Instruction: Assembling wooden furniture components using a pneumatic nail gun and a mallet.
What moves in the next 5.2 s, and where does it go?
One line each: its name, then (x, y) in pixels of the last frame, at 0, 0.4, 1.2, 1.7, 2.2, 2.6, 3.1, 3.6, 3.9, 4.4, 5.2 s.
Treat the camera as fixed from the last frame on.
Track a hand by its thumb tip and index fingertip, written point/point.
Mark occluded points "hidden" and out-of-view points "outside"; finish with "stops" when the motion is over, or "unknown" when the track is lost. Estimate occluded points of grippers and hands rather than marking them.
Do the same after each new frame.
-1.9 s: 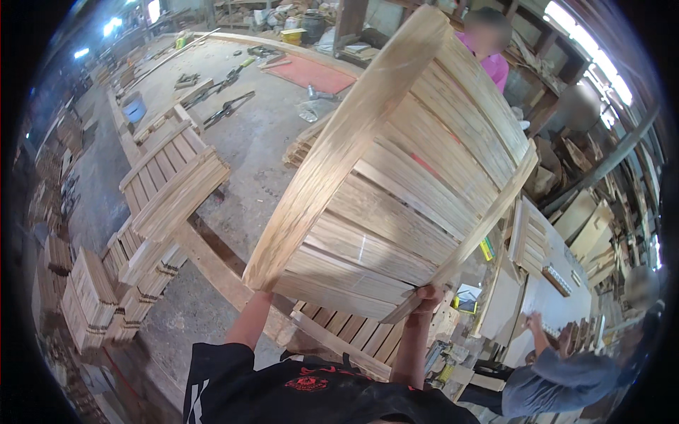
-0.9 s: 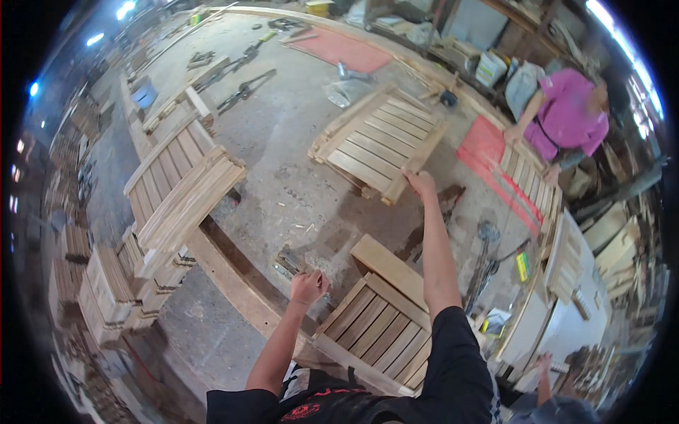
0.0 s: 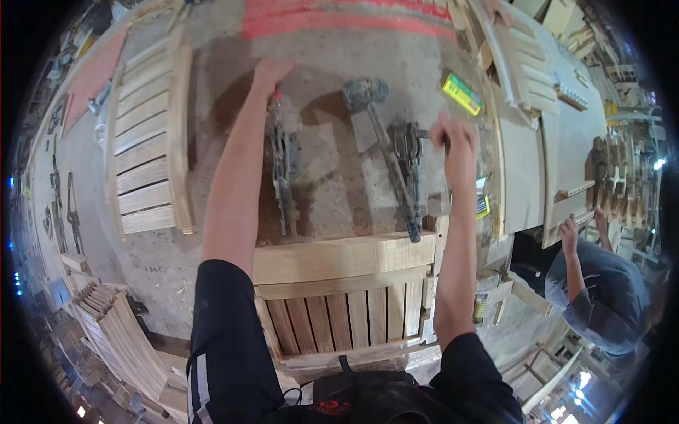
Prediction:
slatted wooden panel: (146, 132) (146, 132) (146, 132) (146, 133) (221, 281) (298, 298) (306, 303) (305, 309) (305, 311) (305, 308) (310, 311)
pneumatic nail gun: (481, 302) (481, 302) (481, 302) (470, 292) (471, 281) (473, 284) (464, 339) (416, 350) (417, 349) (435, 333) (463, 321)
red-handled toggle clamp: (280, 148) (344, 134) (297, 160) stops
left hand: (286, 57)/(278, 63) (291, 140)/(297, 162) (228, 199)/(207, 182) (156, 202)/(139, 177) (120, 407)/(112, 388) (190, 357)/(188, 343) (205, 337)/(208, 329) (208, 344)/(211, 335) (207, 343)/(215, 341) (206, 337)/(211, 331) (205, 334)/(213, 326)
right hand: (438, 105)/(431, 123) (440, 142)/(443, 172) (490, 260)/(498, 251) (474, 300)/(494, 285) (474, 286)/(487, 280) (475, 285)/(487, 281) (469, 332)/(465, 331) (412, 350)/(412, 348) (410, 349)/(412, 347) (432, 329)/(428, 330) (472, 315)/(463, 315)

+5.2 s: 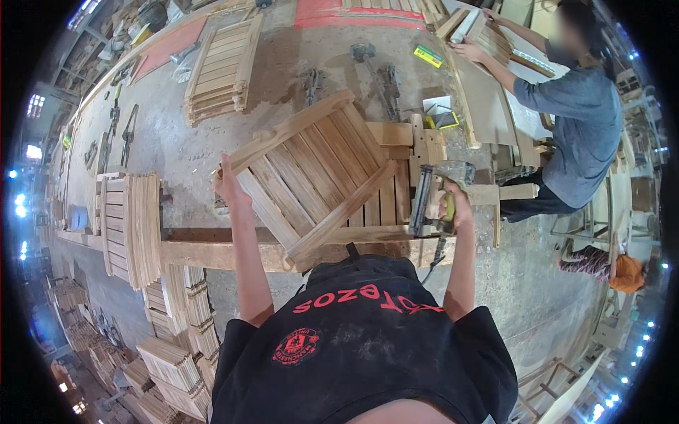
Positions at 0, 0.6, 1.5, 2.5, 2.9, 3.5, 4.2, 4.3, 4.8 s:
slatted wooden panel: (308, 175) (302, 180) (168, 189) (125, 233) (119, 233) stops
pneumatic nail gun: (442, 193) (452, 194) (466, 200) (466, 200) (466, 200) (466, 200) (454, 198) (464, 206) (433, 173)
left hand: (223, 155)/(230, 162) (221, 160)/(234, 167) (105, 237)/(114, 235) (113, 261)/(105, 263) (110, 259)/(108, 262) (90, 247)/(86, 249) (246, 191)/(247, 199) (252, 188)/(251, 196) (242, 192)/(244, 196)
right hand: (447, 183)/(441, 189) (457, 192)/(460, 193) (257, 153)/(257, 147) (141, 196)/(135, 182) (139, 179)/(134, 177) (214, 217)/(215, 204) (458, 208)/(473, 206) (463, 207)/(479, 203) (432, 173)/(434, 176)

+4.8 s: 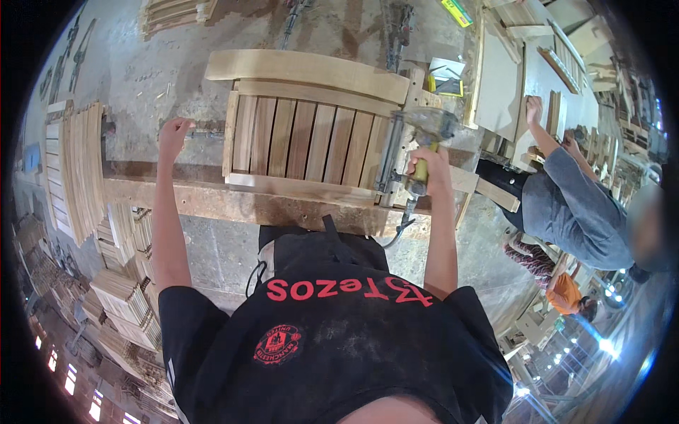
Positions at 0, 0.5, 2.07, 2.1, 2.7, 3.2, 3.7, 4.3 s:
pneumatic nail gun: (418, 148) (398, 135) (367, 127) (365, 126) (359, 119) (329, 112) (299, 105) (272, 123)
red-handled toggle clamp: (187, 129) (182, 132) (177, 136) (176, 136) (176, 135) (175, 136) (170, 139) (166, 144)
right hand: (416, 147)/(418, 151) (389, 130)/(392, 140) (361, 122)/(362, 129) (361, 122)/(362, 128) (356, 116)/(359, 120) (326, 109)/(331, 114) (293, 104)/(303, 108) (273, 138)/(284, 140)

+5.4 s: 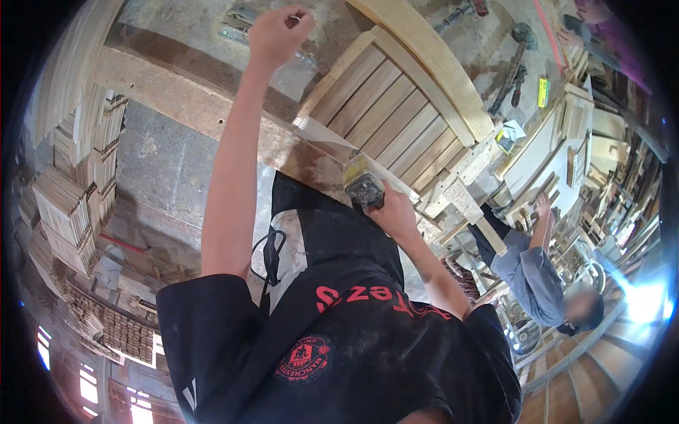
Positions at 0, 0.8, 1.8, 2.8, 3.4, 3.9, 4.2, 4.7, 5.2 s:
pneumatic nail gun: (364, 184) (395, 209) (411, 220) (484, 226) (481, 227) (478, 210) (471, 173) (455, 154) (455, 153)
left hand: (311, 18)/(305, 18) (297, 14)/(298, 17) (278, 5)/(284, 11) (434, 240)/(447, 239) (425, 239)/(432, 236) (470, 173)/(462, 170) (448, 152)/(446, 161) (428, 144)/(429, 148) (427, 145)/(429, 148)
right hand: (369, 208)/(381, 179) (396, 231)/(408, 204) (408, 235)/(422, 218) (496, 226)/(486, 218) (493, 229)/(482, 217) (496, 219)/(487, 208) (488, 172)/(478, 171) (469, 150)/(460, 153) (468, 149)/(456, 150)

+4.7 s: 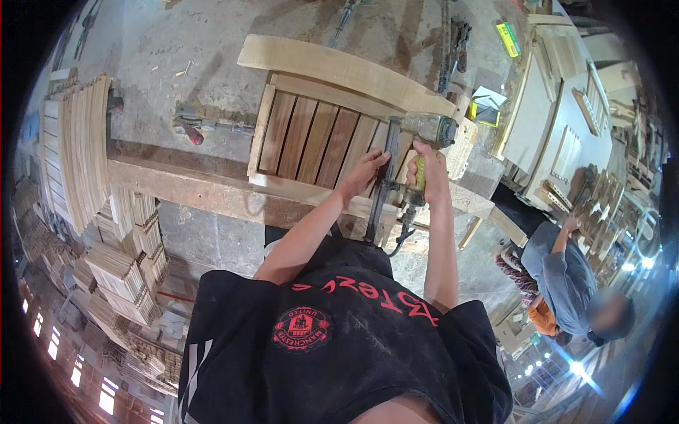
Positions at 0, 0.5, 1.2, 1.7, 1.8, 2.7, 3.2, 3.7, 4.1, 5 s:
pneumatic nail gun: (415, 154) (415, 153) (427, 99) (417, 147) stops
left hand: (388, 153)/(393, 156) (387, 155)/(393, 156) (398, 98)/(405, 99) (388, 150)/(390, 139) (386, 154)/(388, 140) stops
right hand: (418, 144)/(412, 152) (417, 144)/(409, 149) (430, 84)/(423, 94) (420, 141)/(410, 144) (417, 143)/(407, 145) (421, 146)/(410, 148) (423, 145)/(410, 147) (420, 145)/(410, 148) stops

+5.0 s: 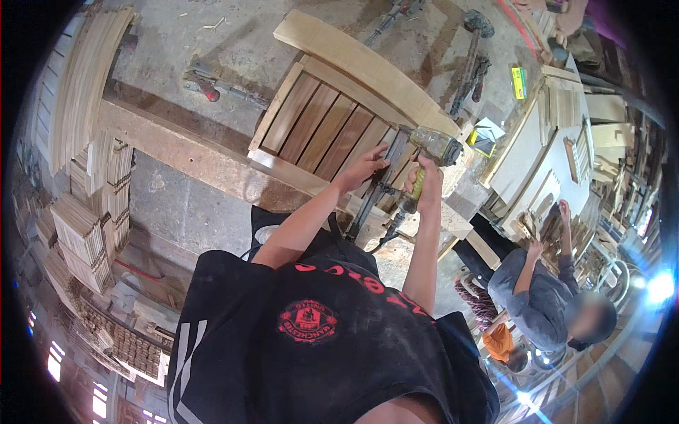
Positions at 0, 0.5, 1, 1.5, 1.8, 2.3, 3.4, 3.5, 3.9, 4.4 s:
pneumatic nail gun: (418, 163) (419, 162) (419, 164) (419, 163) (419, 163) (419, 163) (443, 231) (443, 236) (428, 238) (424, 220)
left hand: (389, 162)/(390, 146) (389, 162)/(390, 147) (389, 162)/(389, 146) (388, 162)/(389, 147) (389, 162)/(390, 145) (389, 161)/(390, 145) (406, 206)/(391, 200) (376, 211)/(369, 209) (396, 194)/(401, 207) (403, 196)/(409, 213)
right hand: (423, 158)/(415, 161) (424, 157)/(415, 160) (424, 158)/(414, 160) (424, 159)/(414, 160) (425, 158)/(415, 160) (424, 158)/(414, 159) (467, 240)/(458, 229) (463, 246)/(455, 235) (446, 249)/(439, 240) (432, 234)/(430, 232)

